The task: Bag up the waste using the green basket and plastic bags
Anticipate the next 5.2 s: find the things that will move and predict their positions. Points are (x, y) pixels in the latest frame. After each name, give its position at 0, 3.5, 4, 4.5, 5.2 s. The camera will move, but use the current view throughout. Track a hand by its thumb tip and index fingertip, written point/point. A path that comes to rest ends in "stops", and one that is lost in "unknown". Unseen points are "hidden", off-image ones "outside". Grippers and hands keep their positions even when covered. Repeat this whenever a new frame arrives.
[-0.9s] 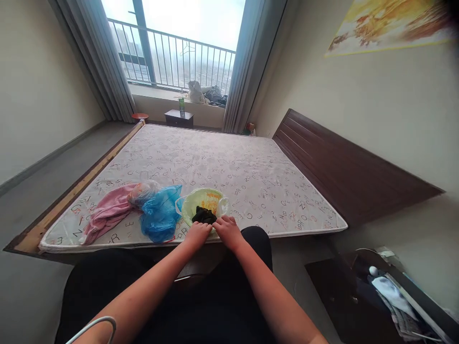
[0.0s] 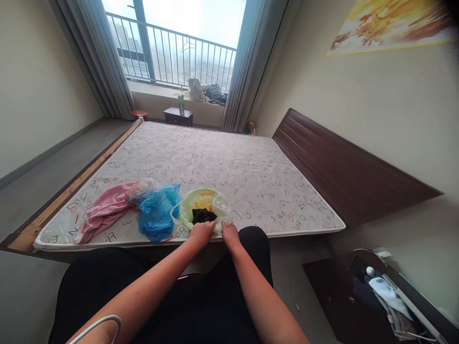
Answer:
left hand: (209, 227)/(211, 226) (207, 235)/(211, 232) (192, 224)/(195, 226) (204, 233)/(210, 232) (200, 235)/(205, 234)
right hand: (222, 218)/(222, 223) (222, 218)/(226, 218) (240, 211)/(236, 217) (236, 213)/(234, 220) (223, 220)/(224, 230)

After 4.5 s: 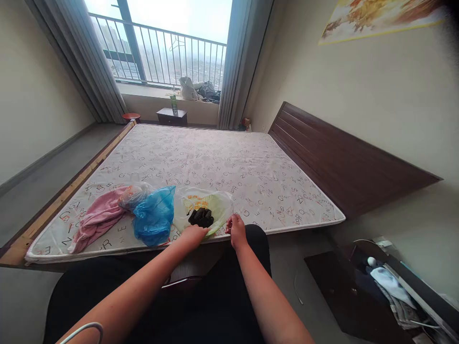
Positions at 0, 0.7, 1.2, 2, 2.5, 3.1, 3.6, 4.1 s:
left hand: (201, 236)/(207, 234) (196, 238)/(201, 237) (195, 237)/(199, 233) (202, 233)/(208, 229) (181, 223)/(179, 225) (183, 215)/(171, 209) (183, 191)/(188, 195) (210, 210)/(202, 190)
right hand: (232, 213)/(230, 221) (218, 221)/(221, 232) (217, 223)/(217, 231) (220, 220)/(218, 232) (224, 220)/(223, 225) (223, 209)/(224, 197) (202, 185)/(202, 178) (208, 191)/(210, 186)

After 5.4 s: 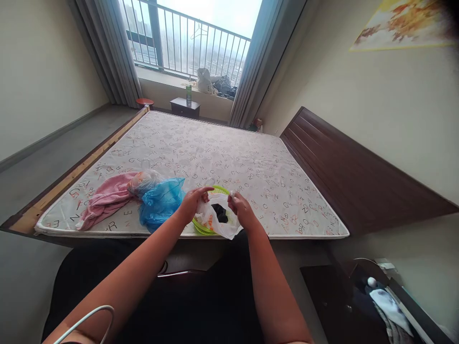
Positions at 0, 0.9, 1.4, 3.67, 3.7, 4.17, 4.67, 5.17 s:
white plastic bag with orange print and dark waste: (219, 214) (217, 221) (218, 222) (217, 224) (217, 224) (218, 224) (216, 221) (213, 209)
left hand: (207, 189)/(213, 191) (218, 204)/(220, 212) (215, 206)/(215, 213) (216, 212)/(214, 216) (216, 212)/(214, 216) (214, 212)/(213, 215) (205, 209)/(205, 213) (189, 203)/(188, 209)
right hand: (232, 196)/(228, 202) (221, 215)/(218, 212) (220, 209)/(225, 209) (215, 217)/(218, 215) (215, 218)/(218, 215) (217, 215)/(219, 215) (222, 210)/(223, 211) (242, 206)/(243, 209)

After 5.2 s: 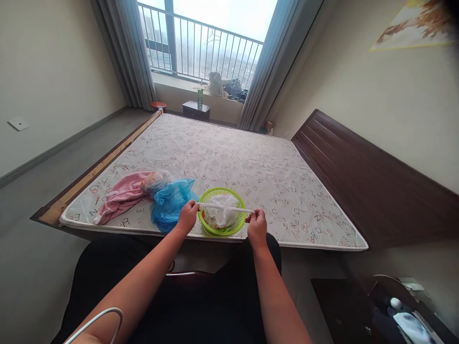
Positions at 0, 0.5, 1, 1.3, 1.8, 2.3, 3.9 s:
white plastic bag with orange print and dark waste: (222, 211) (224, 215) (223, 215) (224, 215) (214, 197) (178, 168) hidden
pink cloth: (124, 195) (124, 195) (124, 195) (124, 195) (124, 195) (124, 195) (217, 165)
left hand: (198, 204)/(197, 210) (201, 220)/(199, 212) (199, 228)/(195, 214) (204, 223)/(202, 211) (212, 221)/(209, 210) (212, 226)/(211, 212) (208, 174)/(206, 165)
right hand: (251, 210)/(252, 212) (256, 218)/(258, 222) (249, 217)/(250, 219) (251, 216)/(251, 219) (248, 172)/(244, 178) (208, 156)/(208, 159) (254, 236)/(249, 236)

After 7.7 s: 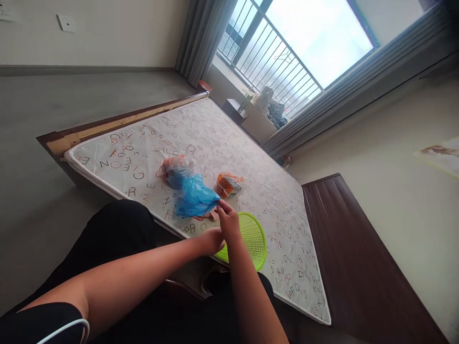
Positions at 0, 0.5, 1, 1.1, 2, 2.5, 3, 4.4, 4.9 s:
green plastic basket: (246, 241) (266, 251) stops
blue plastic bag: (195, 198) (246, 220) (256, 247) (258, 253) (266, 249) (276, 250) (272, 244) (251, 244) (238, 241)
left hand: (224, 243)/(234, 235) (226, 231)/(231, 230) (271, 254)/(260, 239) (288, 268)/(274, 252) (266, 234)/(269, 228) (272, 235)/(276, 231) (258, 209)/(257, 203) (233, 214)/(239, 210) unknown
right hand: (218, 206)/(214, 200) (283, 269)/(276, 256) (267, 274)/(281, 259) (267, 260)/(287, 251) (277, 272)/(295, 263) (293, 270)/(288, 258) (301, 276)/(287, 265) (279, 267)/(280, 260) (270, 256)/(269, 255)

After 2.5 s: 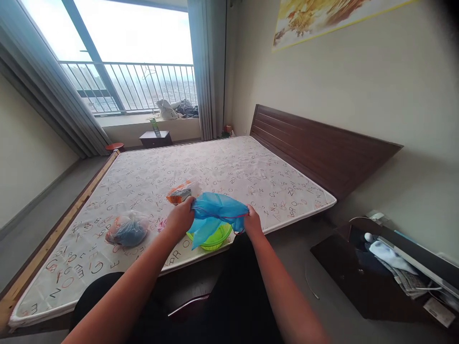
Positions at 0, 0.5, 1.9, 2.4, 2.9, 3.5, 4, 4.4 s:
green plastic basket: (212, 231) (212, 231) (212, 231) (212, 231) (212, 231) (191, 255) stops
blue plastic bag: (214, 215) (211, 214) (212, 225) (208, 231) (204, 236) (196, 252) stops
left hand: (192, 212)/(198, 205) (179, 204)/(180, 200) (180, 221)/(184, 214) unknown
right hand: (242, 212)/(238, 207) (241, 213)/(236, 214) (244, 217)/(242, 212) (237, 216)/(239, 216) (227, 218)/(230, 217) (220, 227)/(218, 228) (217, 225)/(216, 227) (217, 225)/(219, 220)

